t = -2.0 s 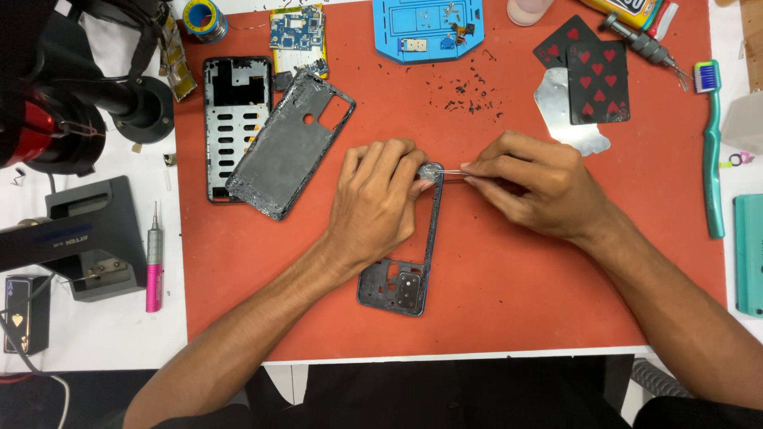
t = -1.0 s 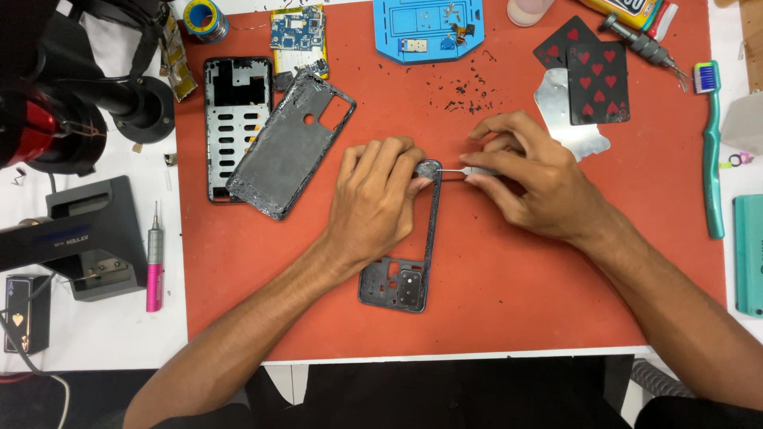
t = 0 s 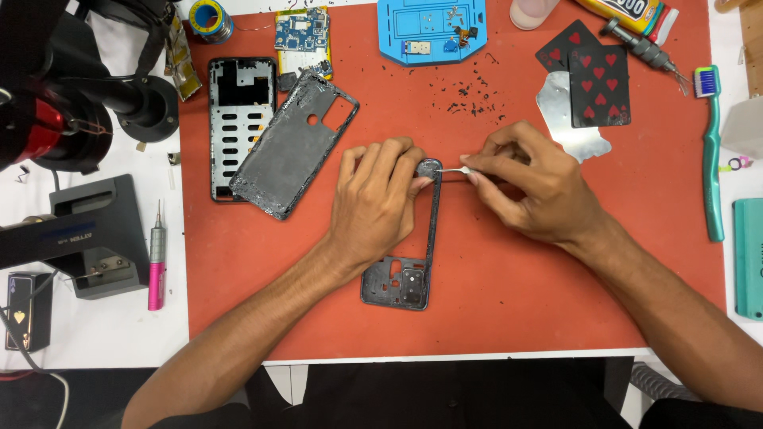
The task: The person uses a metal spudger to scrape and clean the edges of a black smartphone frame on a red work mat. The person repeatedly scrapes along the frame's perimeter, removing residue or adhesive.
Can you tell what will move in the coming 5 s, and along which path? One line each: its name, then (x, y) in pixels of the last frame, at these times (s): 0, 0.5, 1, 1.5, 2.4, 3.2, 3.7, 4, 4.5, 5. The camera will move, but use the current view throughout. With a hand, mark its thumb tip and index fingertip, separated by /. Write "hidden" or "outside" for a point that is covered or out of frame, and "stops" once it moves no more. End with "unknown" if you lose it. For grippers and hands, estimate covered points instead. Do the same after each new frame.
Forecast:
right hand: (471, 166)/(466, 164) (474, 162)/(476, 159) (482, 156)/(490, 155) (491, 152)/(505, 157) (481, 159)/(493, 152) (481, 161)/(494, 163) (476, 163)/(490, 162) (477, 167)/(491, 167) (477, 167)/(485, 162) (478, 162)/(487, 161)

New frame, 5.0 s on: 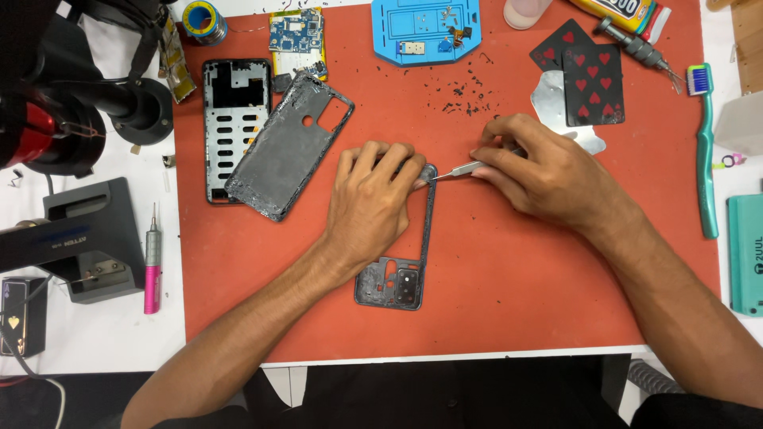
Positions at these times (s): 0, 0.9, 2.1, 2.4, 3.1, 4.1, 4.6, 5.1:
right hand: (475, 162)/(483, 160) (477, 169)/(487, 163) (477, 170)/(487, 169) (475, 169)/(486, 168) (477, 172)/(492, 170) (472, 170)/(492, 172) (469, 176)/(479, 172) (464, 178)/(477, 161)

